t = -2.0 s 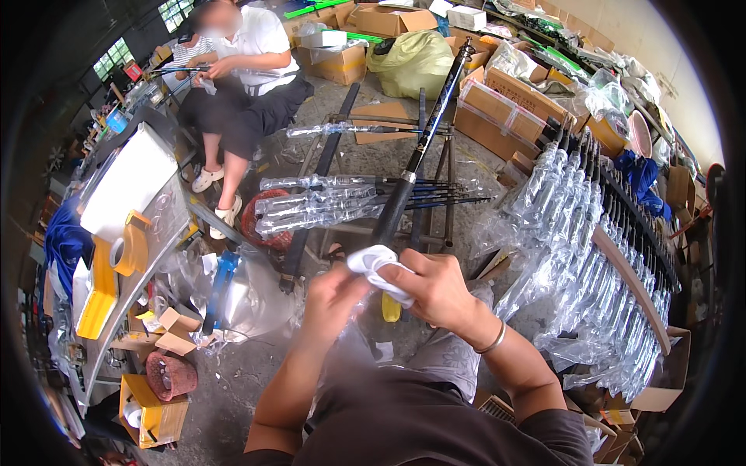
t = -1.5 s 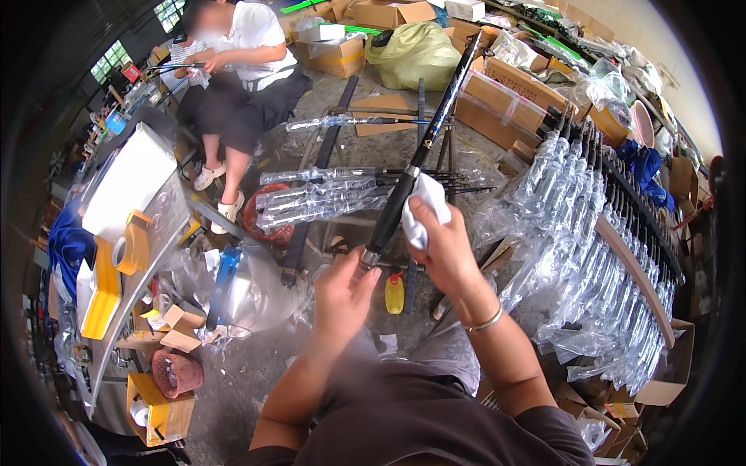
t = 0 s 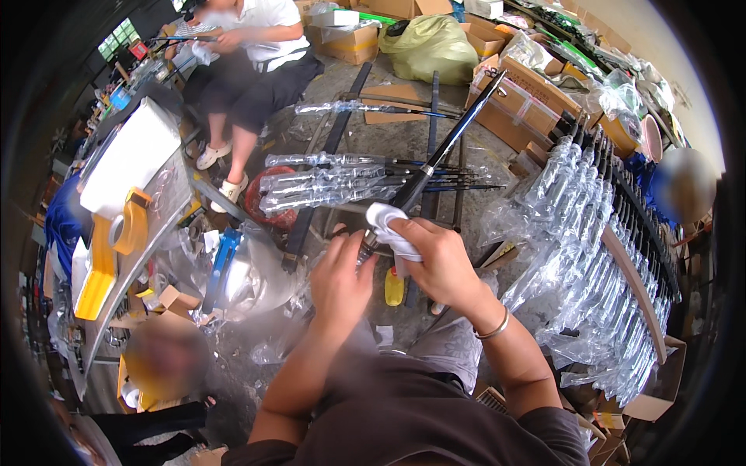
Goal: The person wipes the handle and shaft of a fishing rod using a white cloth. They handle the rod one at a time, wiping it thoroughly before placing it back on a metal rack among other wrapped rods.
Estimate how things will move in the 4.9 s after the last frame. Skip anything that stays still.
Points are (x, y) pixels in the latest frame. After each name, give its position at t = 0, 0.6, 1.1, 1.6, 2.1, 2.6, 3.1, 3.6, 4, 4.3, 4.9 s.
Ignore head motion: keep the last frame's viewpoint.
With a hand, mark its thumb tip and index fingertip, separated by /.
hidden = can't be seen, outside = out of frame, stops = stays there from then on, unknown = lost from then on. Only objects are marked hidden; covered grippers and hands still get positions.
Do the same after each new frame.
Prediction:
white cloth: (389, 228) (465, 290) (463, 286) (459, 287) (457, 287) (457, 287) (458, 288) (506, 299) (601, 308) (618, 258) (608, 240)
black and blue fishing rod with wrapped handle: (369, 243) (306, 202) (305, 208) (325, 197) (369, 166) (390, 164) (399, 166) (494, 177) (626, 209) (626, 210) (612, 206)
left hand: (371, 255)/(358, 232) (315, 207)/(309, 198) (314, 215)/(308, 207) (335, 204)/(334, 199) (379, 180)/(382, 173) (403, 179)/(402, 177) (412, 181)/(408, 175) (509, 197)/(498, 179) (534, 261)/(538, 194) (407, 260)/(398, 213) (366, 275)/(356, 239)
right hand: (408, 256)/(395, 227) (468, 285)/(463, 296) (465, 283)/(462, 294) (464, 283)/(458, 290) (462, 281)/(454, 291) (460, 283)/(453, 289) (462, 288)/(454, 287) (477, 305)/(496, 292) (584, 294)/(599, 291) (606, 254)/(618, 253) (598, 238)/(611, 240)

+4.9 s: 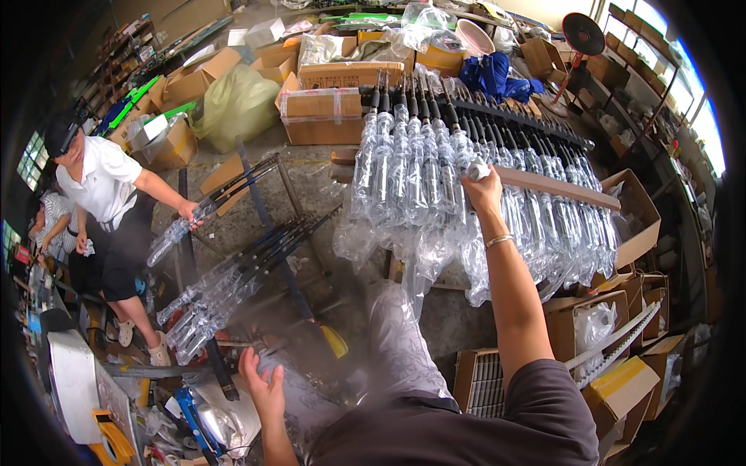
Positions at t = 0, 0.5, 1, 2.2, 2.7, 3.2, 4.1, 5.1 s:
white cloth: (477, 170) (479, 170) hidden (498, 167) (355, 310) (339, 331) (346, 323) (224, 386)
black and blue fishing rod with wrapped handle: (199, 222) (199, 222) (199, 222) (199, 222) (199, 222) (199, 222) (195, 211) (218, 403)
left hand: (280, 371)/(250, 350) (289, 372)/(263, 352) (316, 355)/(286, 343) (314, 372)/(290, 360) (259, 368)/(242, 359) (222, 298)/(210, 288) (194, 220)/(192, 210) (260, 424)/(212, 407)
right hand: (465, 177)/(481, 166) (469, 178)/(482, 167) (479, 167)/(480, 164) (471, 177)/(476, 162) (351, 331)/(348, 310) (336, 348)/(335, 331) (343, 336)/(348, 323) (223, 409)/(214, 381)

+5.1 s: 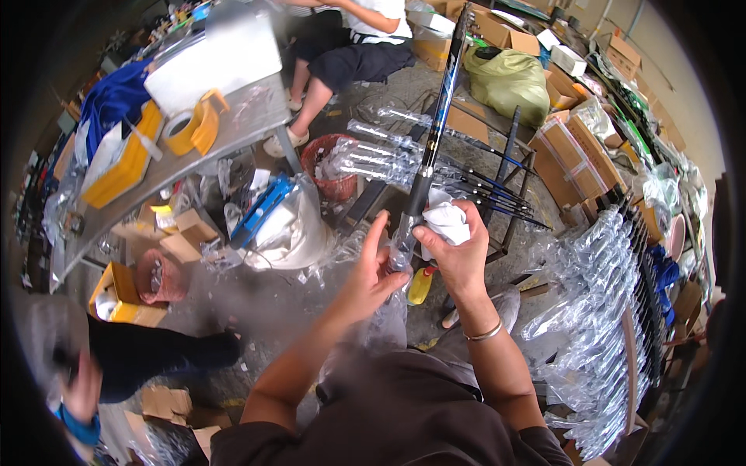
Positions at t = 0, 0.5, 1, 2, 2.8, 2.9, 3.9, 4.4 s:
white cloth: (446, 221) (402, 249) (409, 261) (408, 275) (462, 263) (463, 264) (501, 180) (482, 223)
black and blue fishing rod with wrapped handle: (408, 224) (392, 219) (387, 252) (386, 259) (395, 260) (396, 261) (422, 241) (434, 232)
left hand: (407, 275)/(383, 219) (395, 268)/(375, 214) (398, 271)/(387, 243) (386, 271)/(377, 260) (400, 282)/(401, 260) (400, 280)/(400, 260) (423, 259)/(413, 243) (436, 248)/(425, 229)
right hand: (415, 231)/(438, 210) (404, 260)/(405, 238) (405, 268)/(411, 250) (392, 282)/(412, 266) (476, 250)/(451, 261) (478, 250)/(453, 262) (491, 213)/(501, 200) (490, 232)/(500, 221)

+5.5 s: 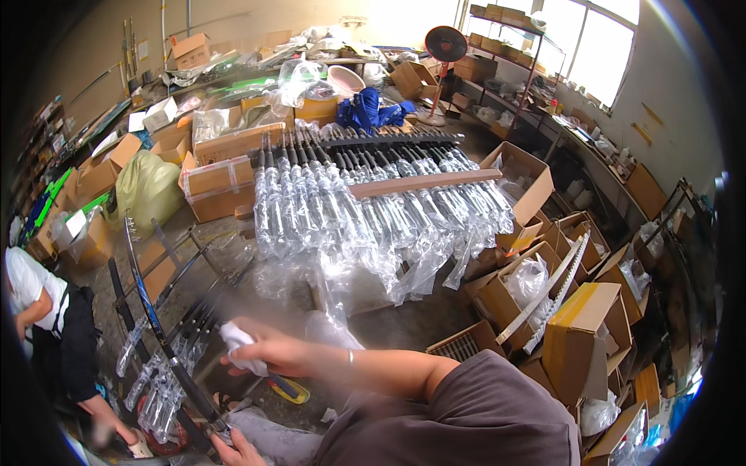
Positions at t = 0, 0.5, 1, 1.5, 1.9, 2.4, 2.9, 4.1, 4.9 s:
white cloth: (242, 347) (198, 385) hidden hidden hidden hidden hidden (176, 346) (177, 363)
black and blue fishing rod with wrapped handle: (220, 425) (227, 425) (226, 417) (227, 419) (226, 420) (221, 415) (219, 411) (231, 414) (235, 416)
left hand: (236, 427)/(225, 427) (239, 421)/(221, 418) (238, 421)/(223, 421) (241, 422)/(229, 423) (242, 425)/(225, 418) (237, 417)/(221, 408) (236, 414)/(221, 407) (221, 430)/(256, 426) (248, 428)/(249, 422)
right hand: (229, 351)/(222, 337) (220, 400)/(199, 387) (213, 394)/(204, 380) (213, 397)/(199, 382) (216, 397)/(200, 381) (210, 388)/(189, 371) (214, 385)/(194, 370) (195, 364)/(175, 360) (200, 375)/(180, 373)

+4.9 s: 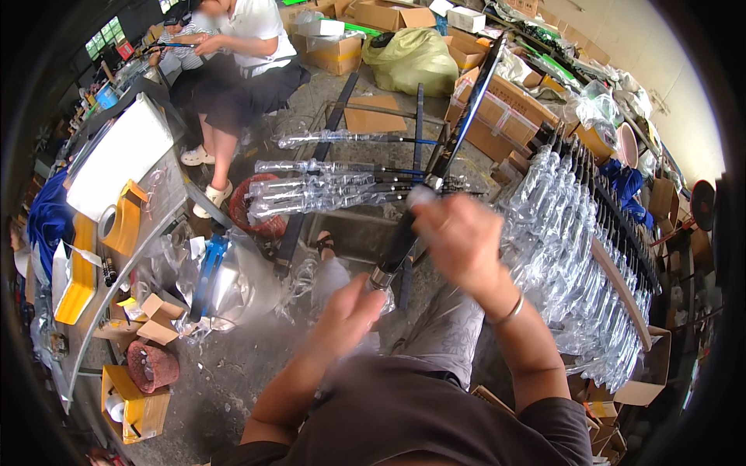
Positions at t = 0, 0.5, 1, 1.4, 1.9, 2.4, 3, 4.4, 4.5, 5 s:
white cloth: (421, 200) (423, 194) (427, 201) (388, 243) (396, 241) (401, 235) (383, 243) (407, 254) (399, 243) (372, 226)
black and blue fishing rod with wrapped handle: (381, 277) (371, 267) (365, 267) (366, 273) (371, 287) (371, 295) (337, 229) (329, 278) (331, 283) (345, 286)
left hand: (381, 296)/(382, 292) (370, 289)/(358, 272) (361, 287)/(345, 275) (367, 295)/(353, 284) (366, 303)/(369, 299) (352, 300)/(380, 319) (363, 257)/(359, 250) (333, 306)/(349, 302) (332, 311)/(349, 308) (343, 311)/(356, 313)
right hand: (421, 228)/(419, 210) (414, 229)/(415, 210) (417, 227)/(413, 214) (403, 246)/(398, 233) (412, 241)/(409, 229) (412, 238)/(410, 224) (408, 217)/(374, 221) (397, 243)/(396, 241) (383, 234)/(386, 231) (351, 220)/(359, 209)

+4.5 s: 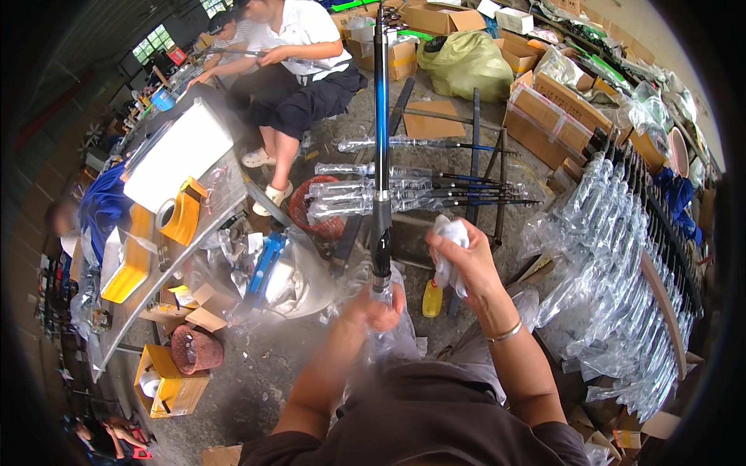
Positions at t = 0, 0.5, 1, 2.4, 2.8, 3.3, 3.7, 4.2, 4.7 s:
white cloth: (449, 248) (423, 231) (425, 232) (442, 234) (442, 240) (444, 239) (451, 242) (453, 242) (458, 245)
black and blue fishing rod with wrapped handle: (381, 283) (394, 287) (395, 288) (405, 292) (402, 296) (404, 298) (409, 295) stops
left hand: (380, 310)/(397, 309) (391, 311)/(403, 314) (394, 313)/(405, 316) (418, 312)/(417, 311) (410, 322)/(414, 320) (404, 324)/(412, 324) (417, 318)/(419, 315) (422, 316)/(421, 314) (422, 309)/(414, 308)
right hand: (433, 239)/(437, 235) (402, 224)/(411, 213) (404, 221)/(417, 217) (422, 228)/(431, 224) (427, 235)/(435, 217) (427, 234)/(439, 218) (430, 233)/(445, 230) (436, 232)/(445, 226) (437, 236)/(443, 229)

